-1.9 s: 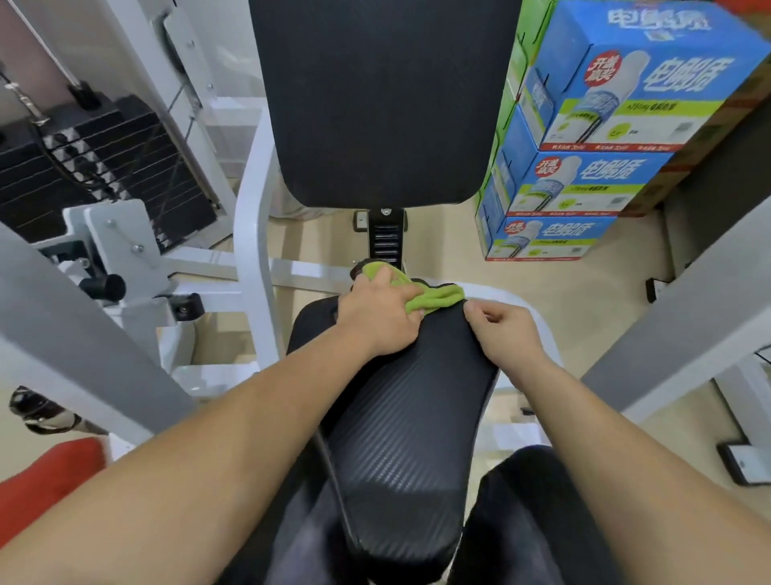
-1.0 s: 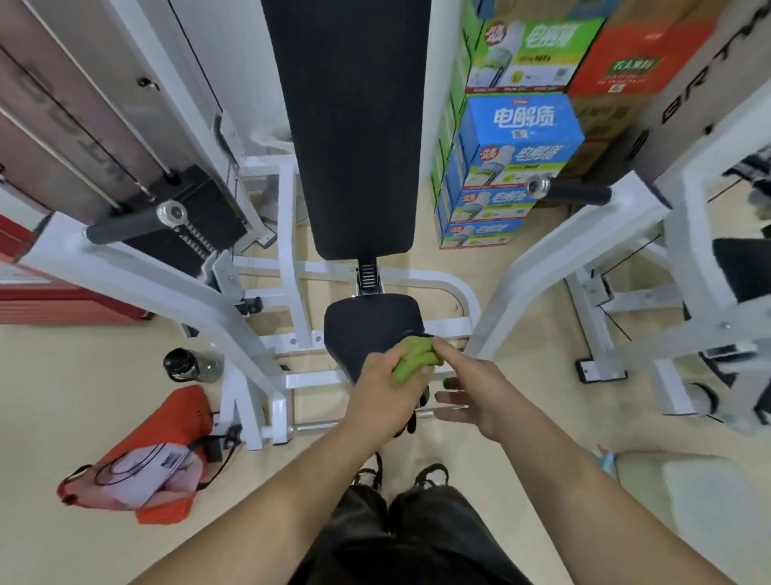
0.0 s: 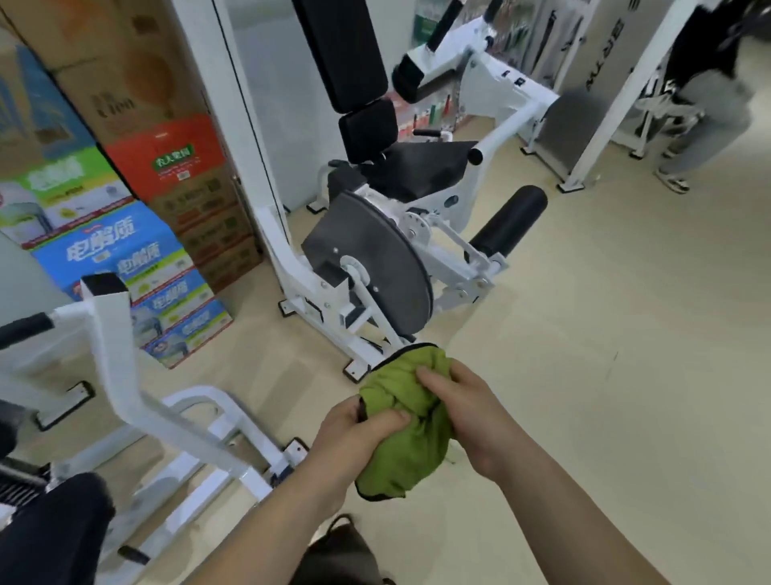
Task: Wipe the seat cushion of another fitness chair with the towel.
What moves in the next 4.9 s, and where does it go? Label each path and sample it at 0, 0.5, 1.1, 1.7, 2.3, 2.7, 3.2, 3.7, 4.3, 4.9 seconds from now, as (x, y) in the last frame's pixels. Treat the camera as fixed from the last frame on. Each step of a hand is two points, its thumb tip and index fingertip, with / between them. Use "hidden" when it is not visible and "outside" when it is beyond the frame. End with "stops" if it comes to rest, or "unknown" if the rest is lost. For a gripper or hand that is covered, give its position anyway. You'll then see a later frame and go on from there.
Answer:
green towel with dark trim: (404, 422) (544, 370) outside outside outside outside outside outside outside outside
left hand: (411, 417)/(407, 409) (561, 371)/(531, 346) outside outside outside outside outside outside outside outside
right hand: (418, 367)/(410, 365) (584, 340)/(572, 342) outside outside outside outside outside outside outside outside

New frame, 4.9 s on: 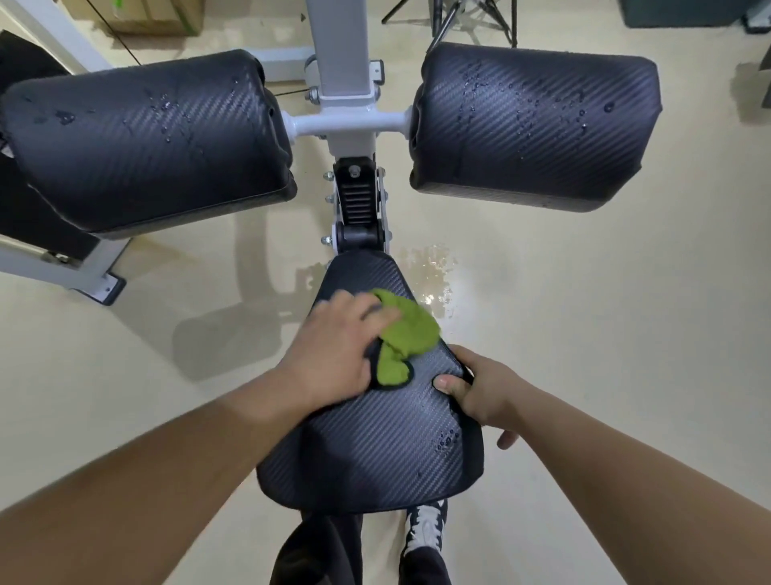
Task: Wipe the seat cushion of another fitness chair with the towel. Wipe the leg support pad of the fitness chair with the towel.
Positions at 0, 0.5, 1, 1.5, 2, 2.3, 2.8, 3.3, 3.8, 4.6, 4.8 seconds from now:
green towel with dark trim: (400, 334) (485, 466) (339, 437) (348, 271) (291, 363) (276, 443) (367, 289) (486, 385) (321, 394) (61, 57) (219, 46)
left hand: (358, 358)/(391, 308) (465, 508)/(486, 454) (364, 495)/(333, 435) (338, 282)/(330, 247) (290, 382)/(283, 348) (287, 478)/(268, 434) (359, 317)/(363, 269) (481, 419)/(500, 395) (317, 424)/(318, 373) (85, 102)/(50, 52) (241, 104)/(224, 20)
right hand: (442, 372)/(439, 347) (487, 380)/(467, 388) (417, 395)/(440, 360) (375, 369)/(408, 276) (377, 367)/(406, 273) (372, 370)/(403, 274) (404, 338)/(411, 306) (525, 411)/(508, 394) (421, 320)/(420, 339) (258, 106)/(227, 74) (285, 129)/(226, 114)

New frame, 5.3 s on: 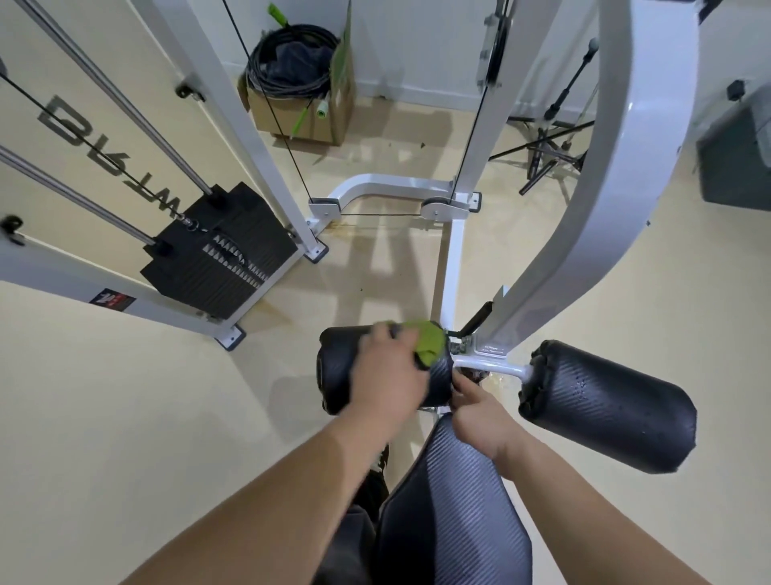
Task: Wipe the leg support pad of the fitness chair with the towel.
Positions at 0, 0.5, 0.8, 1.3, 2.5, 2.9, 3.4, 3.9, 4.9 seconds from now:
green towel with dark trim: (420, 344) (338, 354) (442, 354) (376, 330) (392, 341) (444, 348) (405, 349) (437, 341) (397, 340)
left hand: (415, 366)/(414, 329) (332, 365)/(333, 332) (443, 380)/(454, 333) (382, 349)/(374, 301) (393, 349)/(380, 316) (446, 375)/(453, 340) (410, 374)/(408, 344) (441, 363)/(438, 333) (404, 358)/(398, 336)
right hand: (460, 428)/(432, 377) (453, 394)/(432, 335) (457, 417)/(436, 366) (446, 359)/(444, 361) (443, 349)/(441, 346) (450, 388)/(437, 373) (441, 355)/(439, 343) (449, 387)/(448, 381) (439, 357)/(454, 379)

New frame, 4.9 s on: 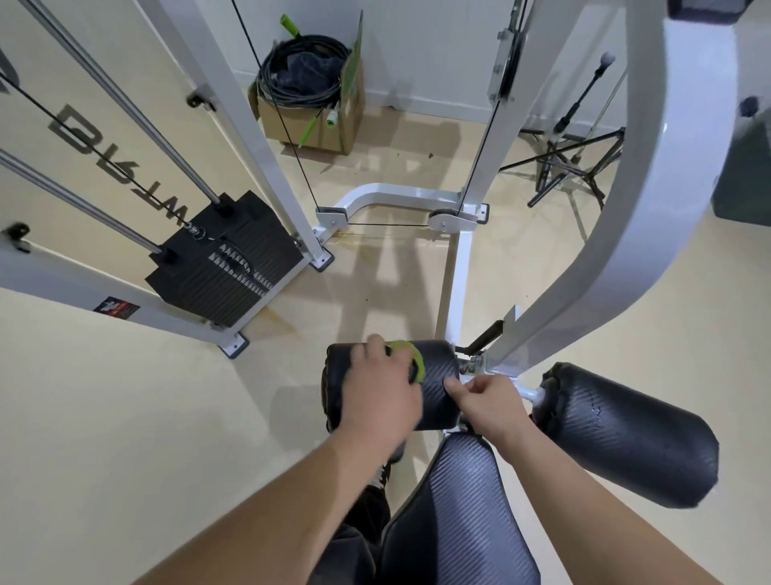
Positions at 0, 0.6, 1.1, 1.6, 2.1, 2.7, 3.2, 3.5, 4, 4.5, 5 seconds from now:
green towel with dark trim: (406, 359) (444, 357) (374, 377) (488, 385) (457, 354) (419, 364) (611, 419) (611, 407) (625, 413) (602, 397) (653, 449)
left hand: (412, 379)/(407, 355) (448, 376)/(445, 347) (385, 409)/(378, 383) (475, 389)/(488, 368) (461, 373)/(456, 348) (417, 371)/(418, 343) (608, 426)/(603, 387) (620, 435)/(610, 393) (621, 432)/(621, 394) (599, 406)/(595, 366) (639, 473)/(651, 437)
right hand: (448, 378)/(464, 401) (451, 392)/(443, 373) (448, 372)/(451, 374) (466, 438)/(449, 439) (460, 419)/(444, 394) (449, 378)/(443, 375) (717, 456)/(715, 427) (720, 468)/(716, 433) (718, 453)/(711, 423) (719, 461)/(718, 421) (716, 457)/(722, 422)

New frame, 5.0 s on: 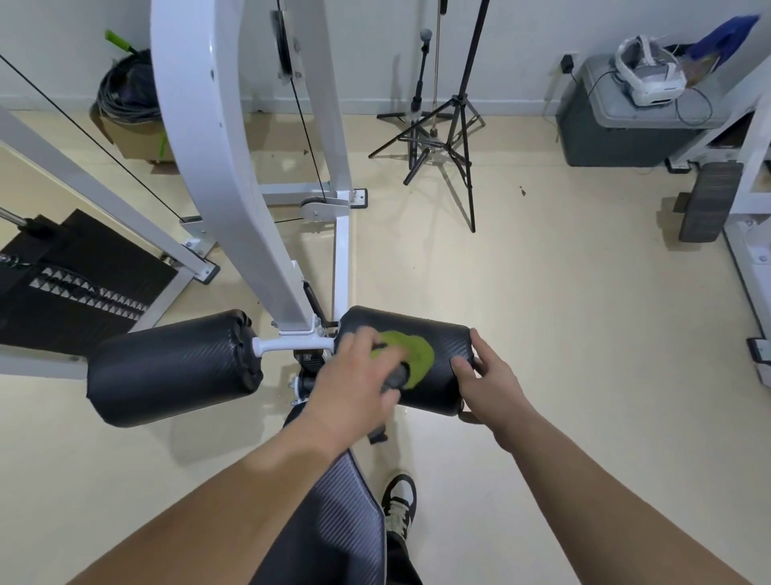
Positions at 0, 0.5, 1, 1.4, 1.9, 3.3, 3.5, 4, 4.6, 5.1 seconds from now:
green towel with dark trim: (402, 362) (398, 341) (362, 321) (426, 367) (450, 345) (426, 354) (405, 392) (444, 357) (399, 379) (424, 356)
left hand: (391, 387)/(401, 352) (387, 348)/(396, 315) (357, 323)/(357, 291) (419, 385)/(429, 350) (452, 360)/(453, 337) (424, 379)/(429, 348) (395, 415)/(412, 383) (441, 372)/(450, 342) (391, 399)/(403, 368) (421, 392)/(429, 356)
right hand: (458, 357)/(472, 326) (459, 356)/(470, 324) (458, 358)/(473, 325) (460, 371)/(463, 357) (457, 363)/(462, 336) (462, 379)/(462, 352) (461, 339)/(460, 337) (462, 348)/(452, 330) (456, 367)/(469, 373) (445, 410)/(461, 389)

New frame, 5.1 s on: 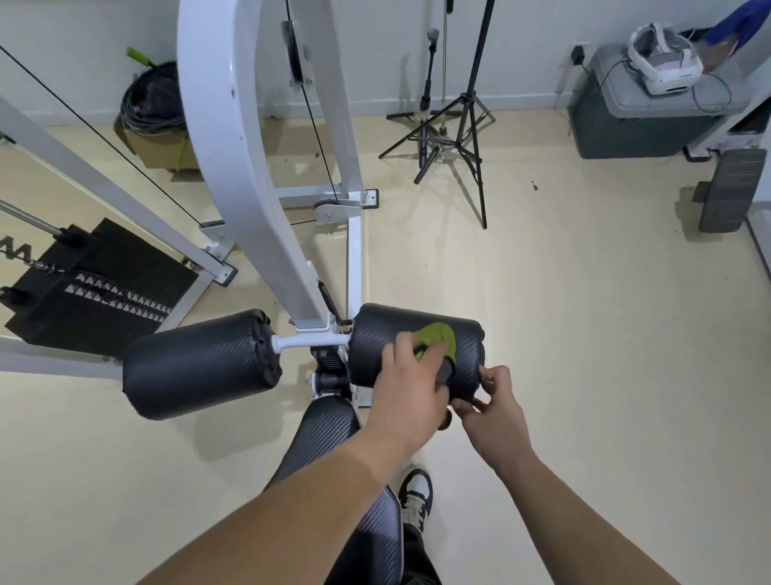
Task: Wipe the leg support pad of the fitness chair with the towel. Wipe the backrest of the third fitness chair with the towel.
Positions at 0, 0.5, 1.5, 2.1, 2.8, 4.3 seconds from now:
green towel with dark trim: (436, 351) (375, 391) (427, 356) (390, 356) (400, 340) hidden
left hand: (433, 386)/(441, 350) (369, 416)/(373, 375) (416, 358)/(424, 334) (384, 368)/(386, 339) (399, 357)/(397, 330) unknown
right hand: (458, 403)/(472, 382) (456, 408)/(464, 415) (448, 398)/(463, 360) (463, 362)/(480, 327) (468, 353)/(479, 326) unknown

